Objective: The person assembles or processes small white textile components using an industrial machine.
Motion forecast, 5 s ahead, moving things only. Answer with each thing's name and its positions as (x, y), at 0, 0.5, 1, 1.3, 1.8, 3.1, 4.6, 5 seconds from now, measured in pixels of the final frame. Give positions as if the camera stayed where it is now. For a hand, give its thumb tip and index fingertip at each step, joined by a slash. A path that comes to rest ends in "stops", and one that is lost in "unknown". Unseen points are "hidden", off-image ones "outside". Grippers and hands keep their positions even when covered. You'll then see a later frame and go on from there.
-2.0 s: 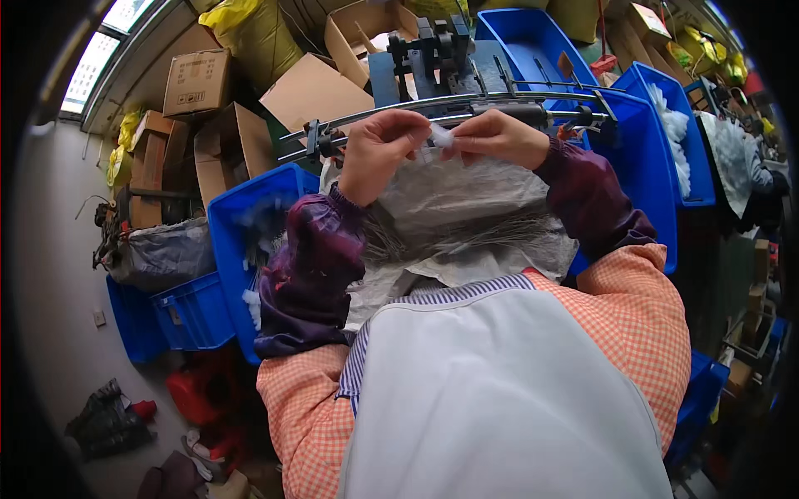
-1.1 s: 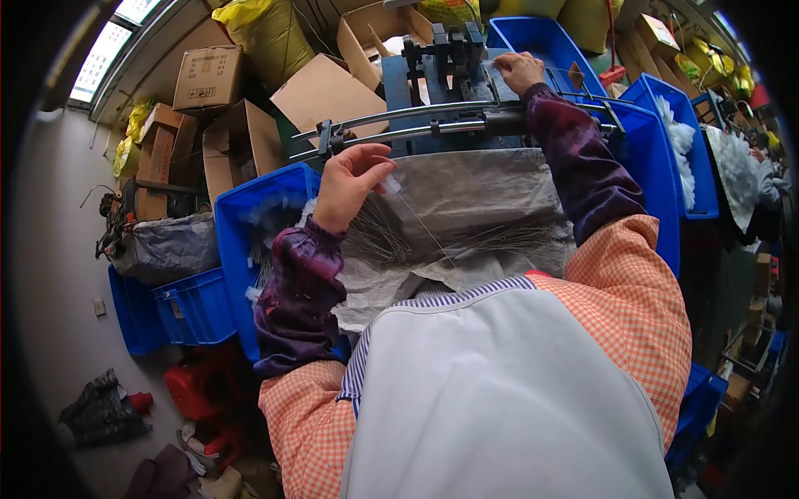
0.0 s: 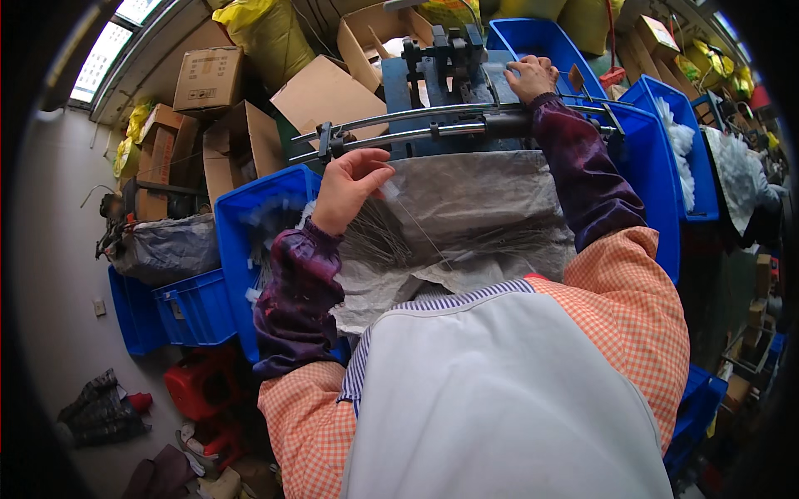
white bristle wire brush: (388, 190) (394, 187) (387, 184) (409, 177) (452, 139) (494, 68) hidden hidden
white bristle wire brush: hidden hidden hidden hidden hidden (348, 182) (360, 172) (365, 168)
left hand: (387, 171)/(387, 157) (390, 171)/(393, 156) (382, 170)/(380, 154) (402, 166)/(401, 148) (454, 143)/(442, 123) (342, 167)/(344, 161) (354, 158)/(356, 148) (359, 156)/(359, 145)
right hand: (508, 73)/(511, 65) (470, 73)/(472, 70) (496, 72)/(497, 67) (518, 63)/(515, 61) (466, 145)/(456, 152) (498, 66)/(499, 63) (483, 75)/(484, 67) (511, 66)/(509, 64)

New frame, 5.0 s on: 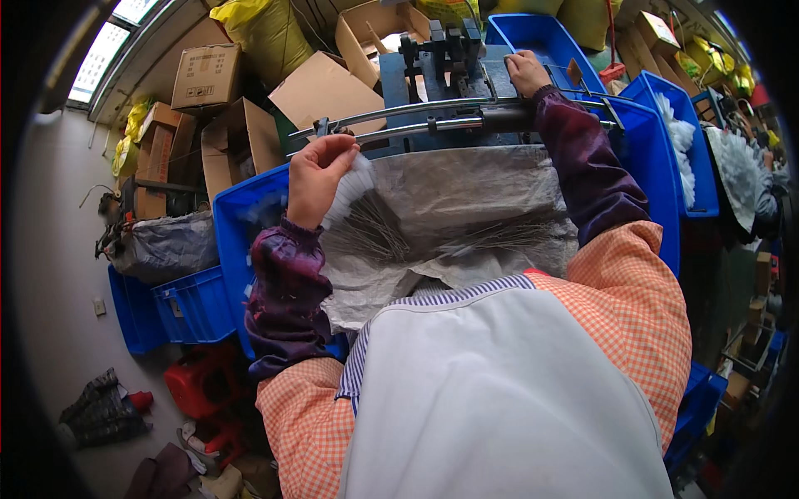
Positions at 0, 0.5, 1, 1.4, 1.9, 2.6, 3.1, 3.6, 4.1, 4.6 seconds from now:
white bristle wire brush: (360, 163) (423, 149) (489, 63) (487, 61) (487, 61) (509, 69) hidden hidden hidden hidden
white bristle wire brush: hidden hidden hidden hidden (332, 191) (340, 181) (342, 178) (359, 166) (440, 139) (488, 62)
left hand: (353, 151)/(354, 141) (413, 138)/(414, 130) (344, 193)/(331, 182) (330, 194)/(322, 188) (325, 185)/(326, 178) (330, 176)/(331, 170) (332, 170)/(334, 164) (347, 157)/(347, 148) (425, 137)/(427, 128) (337, 200)/(328, 193)
right hand: (507, 60)/(505, 58) (504, 133)/(500, 132) (495, 62)/(496, 58) (494, 61)/(493, 57) (492, 61)/(493, 58) (498, 68)/(505, 62) (467, 68)/(468, 62) (509, 60)/(506, 56) (482, 126)/(469, 127) (496, 60)/(494, 57)

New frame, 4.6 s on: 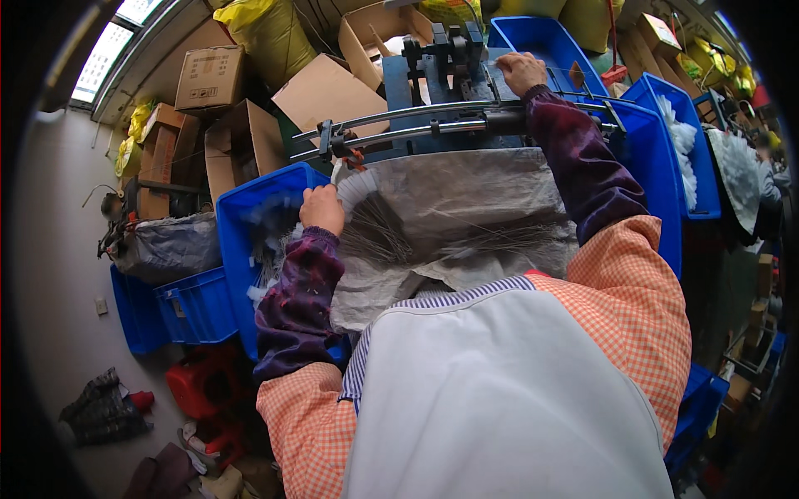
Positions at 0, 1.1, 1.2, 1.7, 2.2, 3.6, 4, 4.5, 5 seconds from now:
white bristle wire brush: hidden hidden hidden (329, 189) (316, 204) (346, 209) (443, 188) (502, 63) (492, 63)
left hand: (341, 201)/(332, 194) (331, 169)/(327, 167) (330, 167)/(326, 165) (317, 172)/(311, 171) (301, 189)/(298, 190) (338, 206)/(329, 202) (324, 181)/(306, 162) (335, 186)/(324, 183) (327, 193)/(322, 189)
right hand: (499, 63)/(497, 60) (483, 70)/(485, 66) (473, 71)/(474, 67) (489, 70)/(488, 63) (515, 61)/(514, 59) (386, 204)/(367, 191) (452, 183)/(438, 176) (506, 64)/(506, 61) (497, 64)/(497, 61)

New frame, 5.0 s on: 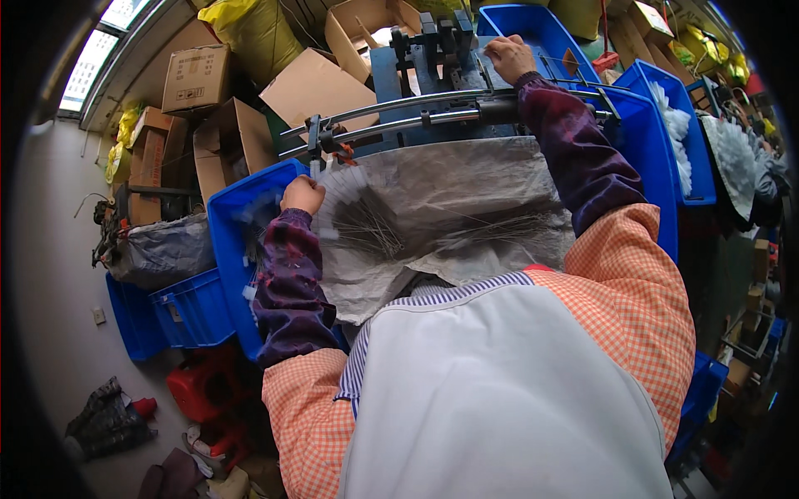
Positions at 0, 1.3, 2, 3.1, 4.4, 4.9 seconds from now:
white bristle wire brush: hidden (287, 172) (260, 158) (441, 146) (483, 53) hidden
white bristle wire brush: hidden (280, 178) (253, 168) (404, 152) (335, 164) (348, 152)
white bristle wire brush: hidden (277, 180) (250, 170) (398, 152) (341, 195) (308, 222)
left hand: (318, 189)/(313, 185) (285, 191)/(283, 191) (264, 182)/(265, 180) (420, 174)/(426, 171) (346, 176)/(341, 167) (332, 182)/(325, 178)
right hand: (487, 52)/(488, 50) (496, 60)/(501, 51) (467, 61)/(468, 54) (445, 149)/(432, 150) (489, 52)/(488, 50) (496, 58)/(502, 51)

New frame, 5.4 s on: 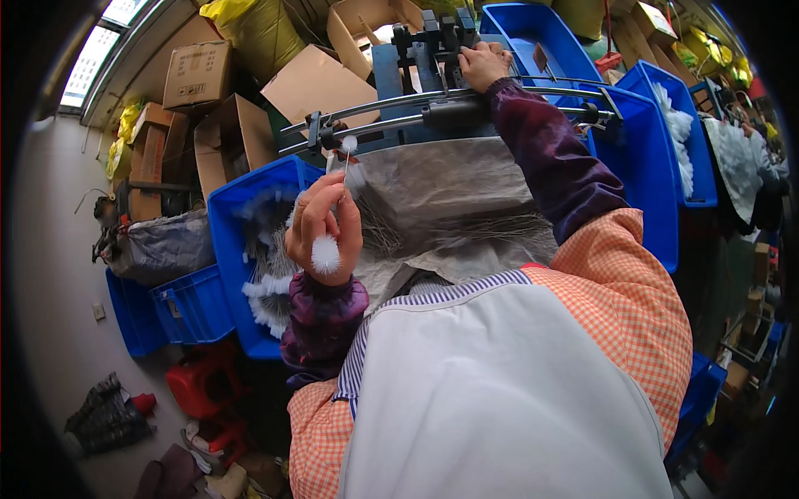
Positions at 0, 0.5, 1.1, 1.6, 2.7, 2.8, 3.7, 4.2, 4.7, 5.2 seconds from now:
white bristle wire brush: (348, 145) (341, 166) (430, 130) (486, 57) (482, 52) (485, 51) hidden hidden hidden hidden
white bristle wire brush: (325, 254) (449, 249) (481, 233) (503, 222) (458, 202) (459, 201) (439, 173) (431, 147) (461, 138) (478, 51)
left hand: (344, 192)/(336, 188) (427, 220)/(441, 206) (500, 224)/(503, 217) (504, 235)/(501, 210) (458, 212)/(454, 200) (458, 212)/(453, 200) (434, 191)/(437, 193) (431, 171)/(442, 170) (466, 166)/(476, 165) (328, 227)/(325, 221)
right hand: (461, 57)/(463, 54) (488, 55)/(489, 49) (477, 129)/(475, 137) (492, 55)/(491, 51) (490, 52)/(485, 48) (493, 52)/(489, 48) (465, 58)/(467, 53) (511, 44)/(510, 44) (463, 117)/(454, 121) (483, 49)/(481, 48)

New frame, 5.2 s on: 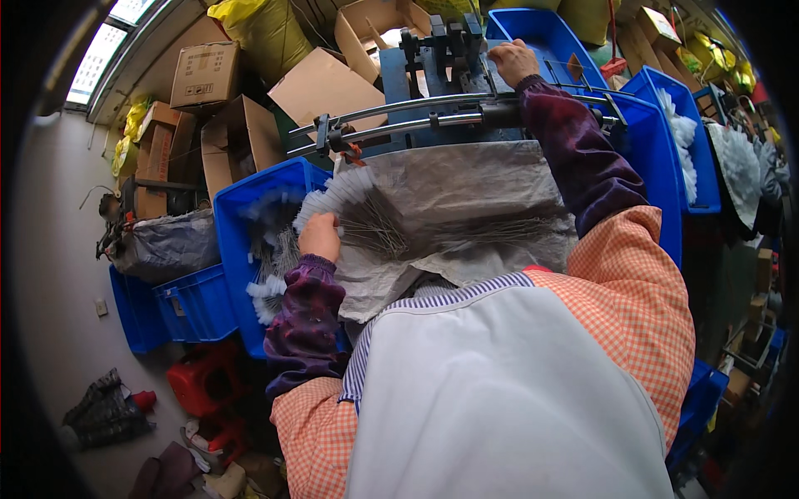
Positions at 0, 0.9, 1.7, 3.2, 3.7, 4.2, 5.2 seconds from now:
white bristle wire brush: hidden (317, 223) hidden (359, 185) (463, 152) (487, 54) (488, 55)
left hand: (335, 229)/(331, 222) (309, 217)/(309, 213) unknown
right hand: (491, 55)/(489, 53) (492, 56)/(490, 54) (492, 58)/(490, 54) (511, 55)/(508, 53) (482, 139)/(466, 137) (494, 55)/(493, 53) (493, 56)/(492, 52)

